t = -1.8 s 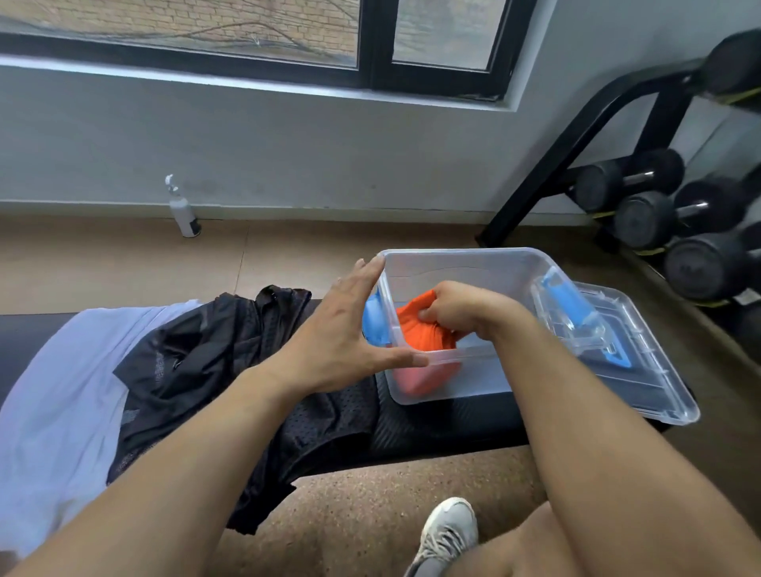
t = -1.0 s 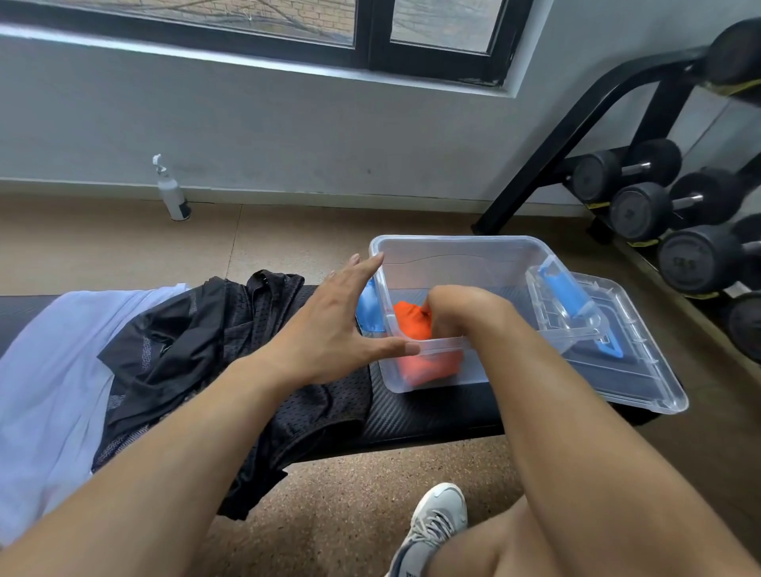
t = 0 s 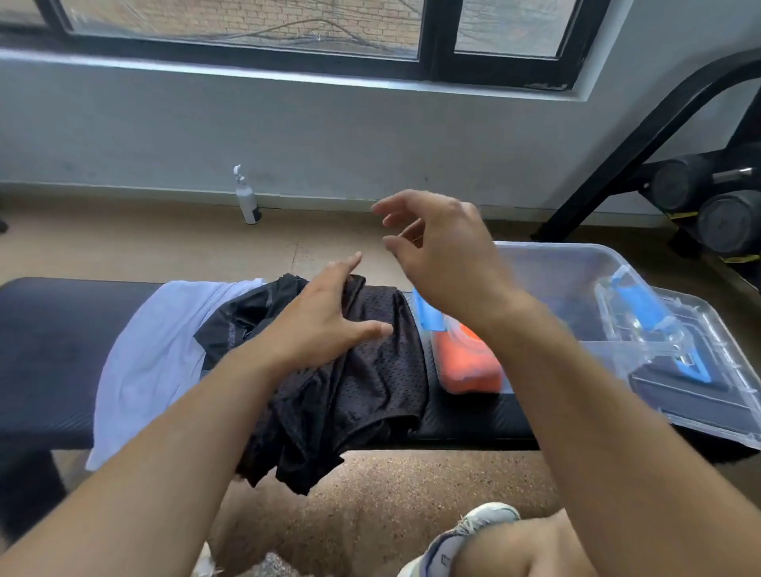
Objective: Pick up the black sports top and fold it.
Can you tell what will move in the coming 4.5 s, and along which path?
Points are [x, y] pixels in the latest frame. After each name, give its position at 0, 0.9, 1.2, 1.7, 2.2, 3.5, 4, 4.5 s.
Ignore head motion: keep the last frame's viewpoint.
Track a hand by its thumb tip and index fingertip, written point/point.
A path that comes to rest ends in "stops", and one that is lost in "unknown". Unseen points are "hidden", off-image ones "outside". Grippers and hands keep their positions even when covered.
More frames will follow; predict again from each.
black mesh sports top: [357, 381] [332, 369] [318, 371] [300, 358] [306, 367] [295, 393] [279, 372] [252, 342]
left hand: [397, 329]/[363, 247] [276, 356]/[301, 327] [226, 365]/[258, 324] [310, 343]/[293, 258] [283, 357]/[260, 330] [318, 338]/[304, 341] [272, 318]/[260, 304] [86, 226]/[108, 246]
right hand: [392, 240]/[374, 211] [338, 406]/[314, 385] [340, 332]/[326, 334] [325, 256]/[310, 262] [327, 257]/[326, 280] [299, 331]/[297, 294] [294, 307]/[283, 309] [358, 316]/[346, 314]

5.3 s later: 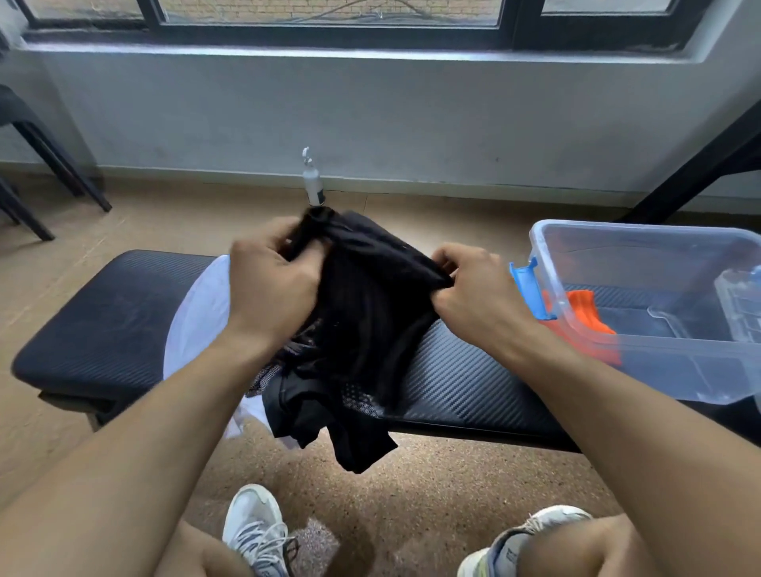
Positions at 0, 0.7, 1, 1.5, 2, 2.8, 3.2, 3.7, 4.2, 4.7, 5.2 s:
black mesh sports top: [369, 303] [394, 305] [394, 321] [404, 328] [354, 306] [371, 302] [380, 297] [394, 141] [391, 196] [383, 246] [385, 163]
left hand: [327, 235]/[337, 231] [340, 244]/[343, 245] [375, 250]/[382, 261] [376, 269]/[410, 272] [315, 218]/[328, 242] [243, 211]/[264, 231] [255, 196]/[281, 214] outside outside outside/[215, 33] outside
right hand: [442, 290]/[425, 286] [448, 245]/[450, 217] [420, 291]/[388, 261] [391, 278]/[416, 292] [359, 338]/[401, 321] [459, 269]/[495, 269] [492, 240]/[504, 236] outside outside outside outside

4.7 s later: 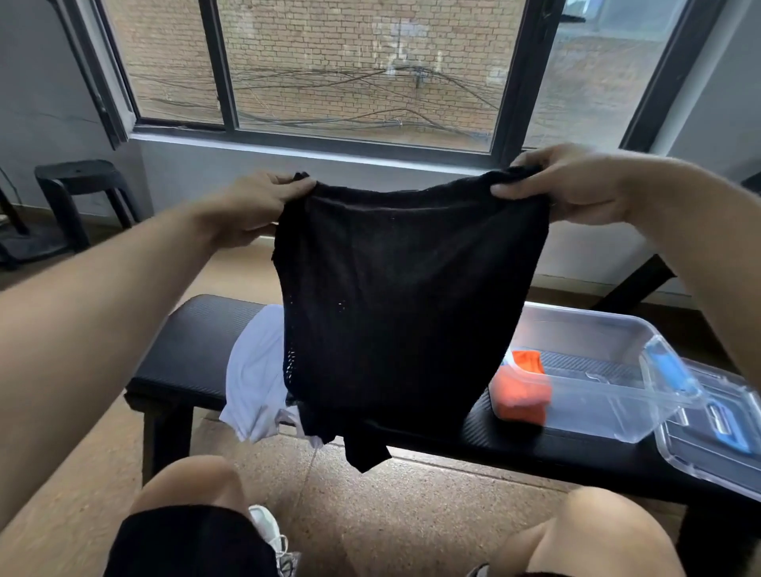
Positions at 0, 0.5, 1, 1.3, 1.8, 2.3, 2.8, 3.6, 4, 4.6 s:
black mesh sports top: [398, 303] [401, 259] [383, 350] [391, 410] [392, 376] [397, 382] [401, 371] [388, 387] [393, 389] [400, 403]
left hand: [318, 181]/[328, 199] [313, 142]/[322, 145] [298, 313]/[307, 323] [301, 420]/[292, 435] [340, 305]/[342, 316] [357, 324]/[349, 316] [343, 355]/[329, 321] [351, 308]/[346, 307] [357, 351]/[341, 324] [377, 367]/[384, 352]
right hand: [495, 192]/[501, 185] [490, 147]/[505, 138] [466, 366]/[470, 354] [464, 469]/[450, 454] [469, 331]/[457, 335] [430, 331]/[428, 322] [345, 397]/[361, 360] [440, 330]/[434, 331] [402, 353]/[428, 346] [409, 356]/[382, 352]

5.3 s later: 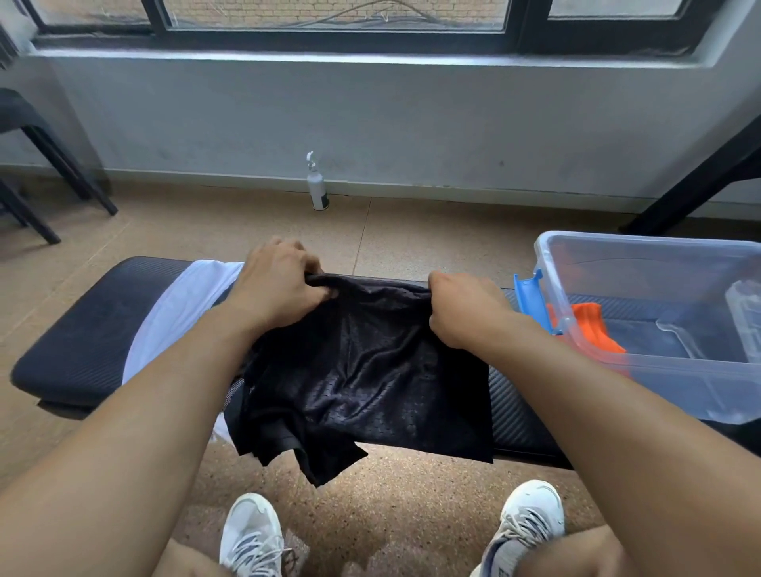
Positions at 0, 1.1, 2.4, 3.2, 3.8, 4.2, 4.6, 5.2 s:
black mesh sports top: [386, 369] [353, 339] [393, 333] [393, 262] [400, 356] [398, 381] [399, 367] [401, 369]
left hand: [336, 285]/[320, 282] [342, 248]/[341, 254] [387, 318]/[391, 266] [355, 227]/[357, 205] [367, 409]/[369, 393] [375, 387]/[365, 377] [376, 328]/[369, 322] [383, 329]/[360, 312]
right hand: [442, 305]/[438, 300] [372, 289]/[352, 264] [404, 288]/[409, 282] [436, 218]/[431, 208] [429, 404]/[423, 397] [433, 391]/[432, 383] [438, 338]/[424, 324] [422, 335]/[423, 332]

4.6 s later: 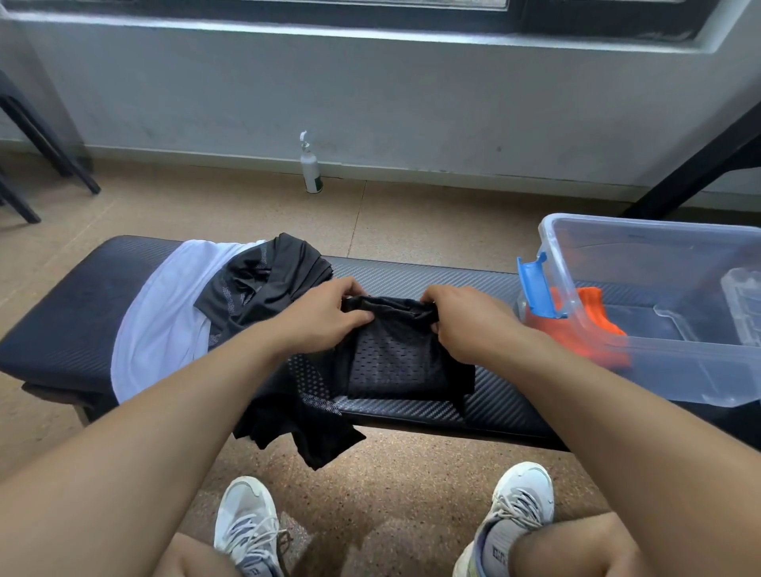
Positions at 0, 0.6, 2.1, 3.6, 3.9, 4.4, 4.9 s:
black mesh sports top: [398, 351] [400, 353] [391, 361] [387, 299] [390, 348] [398, 353] [404, 365]
left hand: [375, 311]/[369, 305] [382, 313]/[358, 295] [374, 363]/[365, 357] [361, 283]/[361, 262] [373, 340]/[361, 328] [382, 329]/[369, 319] [395, 345]/[373, 335]
right hand: [439, 321]/[424, 307] [422, 319]/[422, 316] [402, 369]/[396, 341] [399, 289]/[403, 265] [409, 352]/[413, 324] [406, 321]/[420, 319] [395, 365]/[407, 309]

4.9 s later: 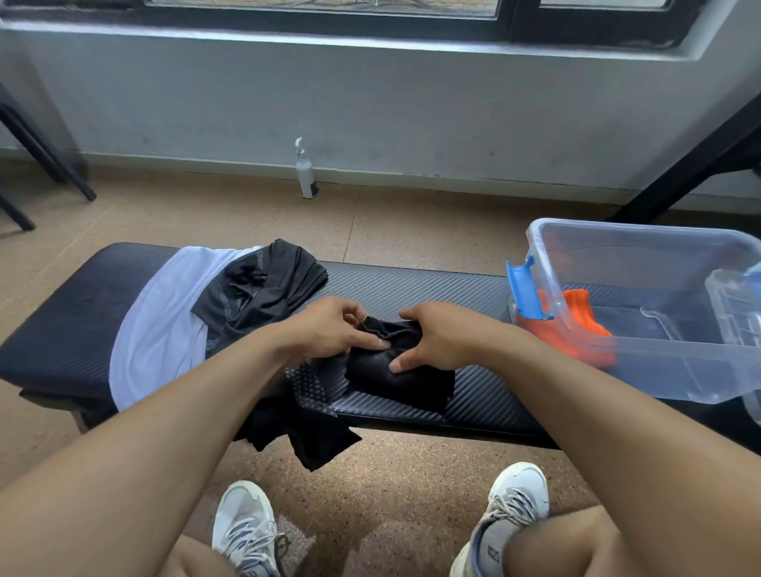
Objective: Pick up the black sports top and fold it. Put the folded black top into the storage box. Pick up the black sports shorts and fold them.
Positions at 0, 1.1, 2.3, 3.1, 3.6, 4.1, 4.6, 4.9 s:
black mesh sports top: [398, 366] [609, 280] [562, 316] [587, 305] stops
black and gray patterned sports shorts: [268, 321] [268, 321] [268, 321] [268, 321] [265, 351] [317, 350] [338, 354] [349, 382]
left hand: [389, 347]/[367, 338] [582, 273]/[559, 234] [586, 307]/[561, 243] [409, 263]/[413, 224] [237, 327]/[234, 306] [236, 308]/[213, 285] [300, 334]/[280, 297] [295, 317]/[286, 321]
right hand: [389, 367]/[401, 312] [631, 274]/[639, 262] [576, 334]/[561, 286] [462, 226]/[430, 205] [298, 424]/[255, 360] [374, 342]/[379, 338] [348, 338]/[353, 301] [378, 403]/[396, 379]

